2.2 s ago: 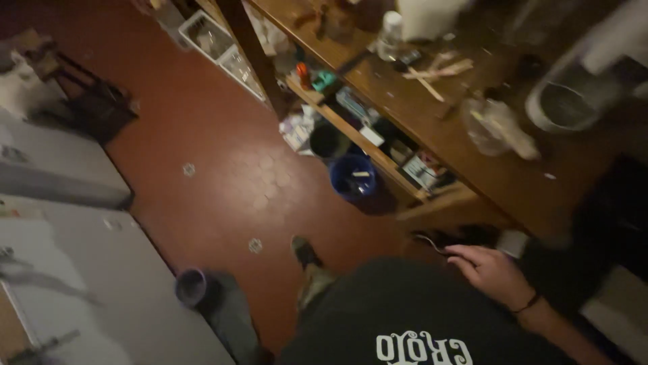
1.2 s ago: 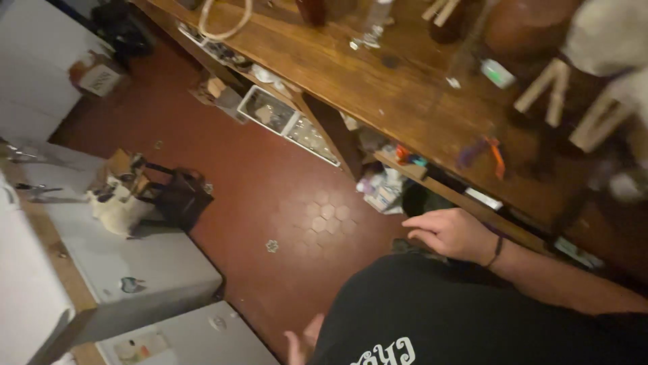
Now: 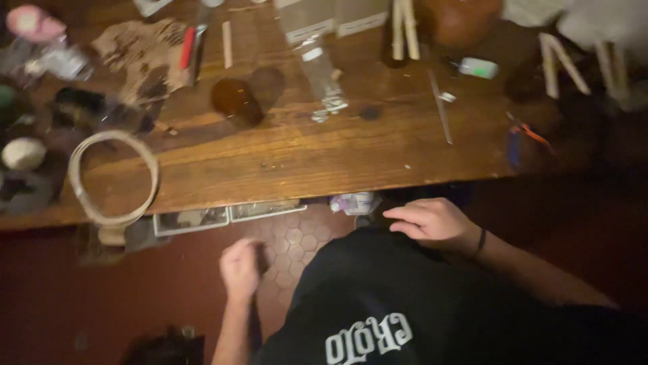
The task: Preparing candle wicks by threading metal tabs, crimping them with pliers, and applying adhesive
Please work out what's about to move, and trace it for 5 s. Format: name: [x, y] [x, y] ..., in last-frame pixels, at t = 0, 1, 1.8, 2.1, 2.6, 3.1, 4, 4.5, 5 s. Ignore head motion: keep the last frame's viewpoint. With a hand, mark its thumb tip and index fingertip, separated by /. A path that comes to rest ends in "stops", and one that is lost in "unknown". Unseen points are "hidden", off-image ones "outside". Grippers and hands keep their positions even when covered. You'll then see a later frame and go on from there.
coil of cream wick cord: [113, 177] [130, 174] [153, 176] [161, 177] [174, 179] [192, 179] stops
black wick trimmer: hidden hidden hidden hidden hidden [598, 122] [575, 122] hidden hidden
left hand: [254, 245]/[268, 246] [125, 227]/[117, 213] [178, 206]/[180, 183] [240, 192]/[241, 164] [288, 179]/[296, 165] [279, 178]/[282, 173] [286, 179]/[287, 174] [289, 179]/[288, 173] [286, 183]/[283, 179]
right hand: [393, 227]/[386, 215] [179, 172]/[173, 161] [233, 175]/[240, 172] [276, 172]/[284, 169] [306, 165]/[313, 163] [353, 164]/[364, 162] [572, 141]/[582, 126] unknown

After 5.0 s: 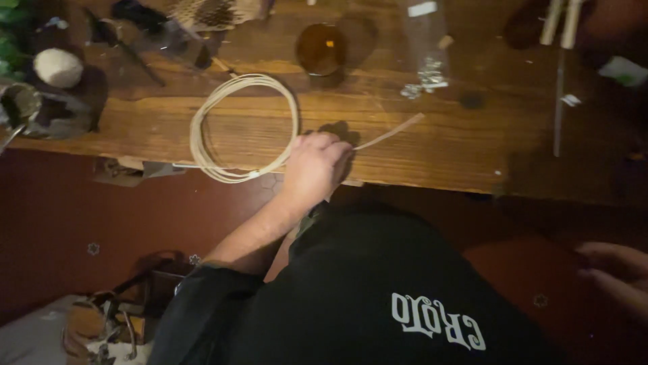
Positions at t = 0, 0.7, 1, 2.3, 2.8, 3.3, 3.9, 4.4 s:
coil of cream wick cord: [244, 128] [215, 132] [240, 118] [265, 108] [261, 113] [263, 113] [255, 113] [252, 109]
black wick trimmer: hidden [441, 108] [448, 113] [398, 193] [403, 182] [398, 182] [368, 161] [364, 153]
left hand: [353, 155]/[350, 149] [236, 61]/[244, 63] [280, 33]/[275, 38] [345, 134]/[343, 136] [360, 146]/[355, 141] [358, 144]/[354, 143] [348, 115]/[355, 99] [347, 96]/[352, 72]
right hand: [588, 272]/[579, 250] [452, 161]/[454, 151] [453, 163]/[453, 156] [435, 236]/[423, 202] [429, 220]/[425, 207] [424, 217]/[418, 210] [409, 166]/[397, 152] [418, 125]/[420, 130]

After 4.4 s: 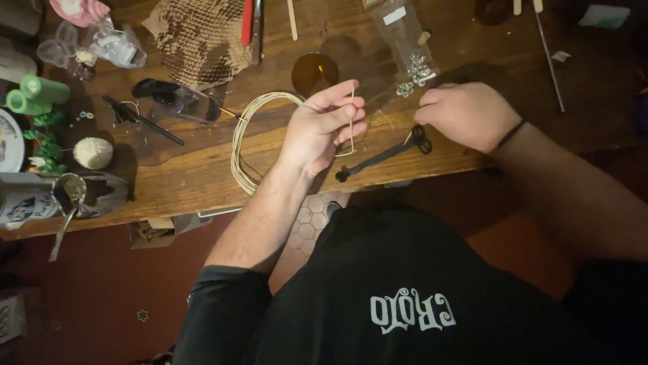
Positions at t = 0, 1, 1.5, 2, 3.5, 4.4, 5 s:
black wick trimmer: [385, 155] [385, 155] [385, 155] [385, 155] [393, 156] [403, 137] [408, 136]
short cut wick piece: [412, 130] [365, 119] [364, 121] [378, 101] [363, 97] [372, 99] [374, 102]
left hand: [355, 108]/[354, 86] [376, 97]/[375, 92] [378, 104]/[378, 97] [377, 106]/[375, 98] [346, 115]/[359, 119] [359, 119]/[363, 121] [356, 119]/[364, 122]
right hand: [427, 117]/[430, 121] [383, 96]/[378, 85] [382, 96]/[380, 87] [383, 84]/[383, 78] [438, 150]/[424, 143] [472, 144]/[450, 127] [474, 135]/[457, 128]

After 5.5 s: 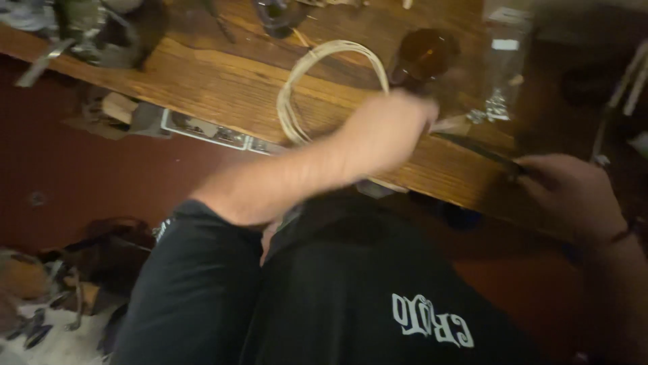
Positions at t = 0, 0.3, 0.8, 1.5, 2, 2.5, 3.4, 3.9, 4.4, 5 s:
coil of cream wick cord: [332, 94] [332, 97] [277, 89] [282, 91] stops
short cut wick piece: [449, 123] [360, 167] [263, 124] [356, 177] [466, 217] [531, 247] [495, 171] [443, 154] [440, 165] [487, 178]
short cut wick piece: [451, 127] [361, 171] [267, 127] [361, 179] [474, 222] [529, 248] [497, 175] [442, 158] [438, 168] [499, 197]
left hand: [405, 127]/[418, 134] [338, 166]/[345, 158] [249, 134]/[249, 129] [361, 184]/[367, 180] [477, 236]/[478, 230] [537, 264]/[537, 259] [489, 168]/[493, 162] [437, 147]/[432, 137] [426, 157]/[428, 152] [473, 186]/[473, 184]
right hand: [519, 181]/[518, 165] [526, 184]/[522, 166] [528, 195]/[523, 159] [380, 174]/[382, 168] [549, 211]/[532, 195] [580, 235]/[582, 237] [526, 185]/[524, 179] [461, 164]/[461, 161] [465, 175]/[465, 170] [536, 210]/[549, 192]

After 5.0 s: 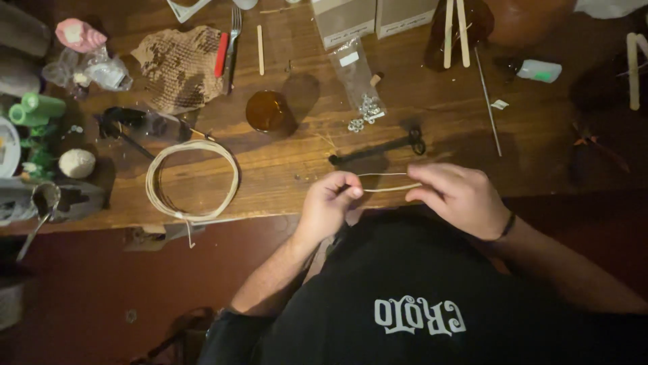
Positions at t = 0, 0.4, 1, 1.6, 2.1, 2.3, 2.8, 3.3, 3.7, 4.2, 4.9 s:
short cut wick piece: [383, 173] [383, 173] [383, 173] [383, 173] [383, 173] [379, 181] [379, 195] [376, 201] [333, 180] [323, 177] [331, 174]
short cut wick piece: [390, 189] [407, 196] [374, 203] [365, 204] [371, 163] stops
small metal wick tab: hidden hidden hidden hidden hidden hidden hidden hidden hidden [355, 134] [346, 153]
left hand: [362, 188]/[361, 187] [382, 202]/[382, 201] [355, 210]/[356, 203] [348, 215]/[344, 210] [357, 184]/[353, 178] [358, 187]/[354, 186] [352, 206]/[349, 200] [365, 209]/[356, 202] [323, 196]/[319, 197] [311, 193]/[309, 201] [320, 188]/[317, 198]
right hand: [407, 191]/[406, 171] [427, 193]/[428, 191] [403, 193]/[403, 211] [397, 203]/[395, 209] [403, 170]/[399, 161] [398, 186]/[396, 178] [402, 188]/[405, 187] [388, 198]/[397, 197] [382, 149]/[387, 147] [361, 132]/[362, 133] [351, 150]/[349, 144]

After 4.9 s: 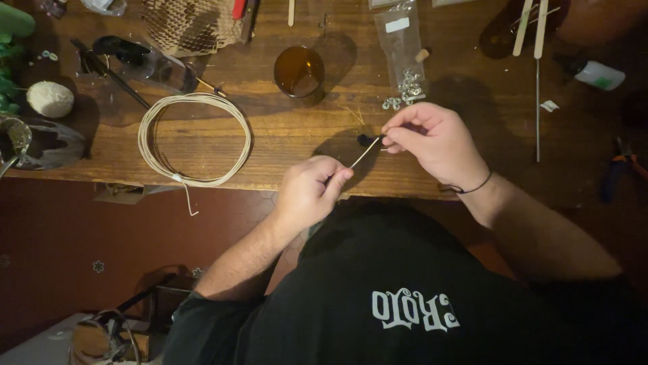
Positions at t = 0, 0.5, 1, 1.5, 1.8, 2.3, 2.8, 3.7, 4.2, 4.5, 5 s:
short cut wick piece: [362, 155] [366, 158] [369, 167] [380, 165] [408, 153] [431, 156] [440, 171] [423, 128] [407, 132] [409, 133] [412, 134]
small metal wick tab: [384, 134] [380, 141] [384, 152] [384, 162] [402, 161] [414, 179] [436, 199] [408, 170] [391, 174] stops
orange and blue pliers: [623, 164] [623, 164] [623, 164] [623, 164] [623, 164] [623, 164] [623, 164] [480, 196] [420, 178] [418, 180] [414, 182]
left hand: [350, 170]/[344, 179] [355, 173]/[347, 184] [357, 181]/[351, 189] [384, 172]/[387, 162] [401, 163]/[410, 154] [416, 183]/[419, 175] [436, 206]/[456, 191] [412, 176]/[428, 156] [396, 181]/[409, 163] [396, 180]/[411, 164] [400, 182]/[415, 168]
right hand: [390, 131]/[389, 124] [387, 147]/[385, 137] [387, 158]/[385, 150] [394, 160]/[389, 153] [414, 153]/[413, 146] [446, 133]/[439, 133] [443, 144]/[433, 143] [490, 203]/[473, 182] [428, 184]/[413, 170] [426, 185]/[415, 176] [419, 189]/[422, 182]

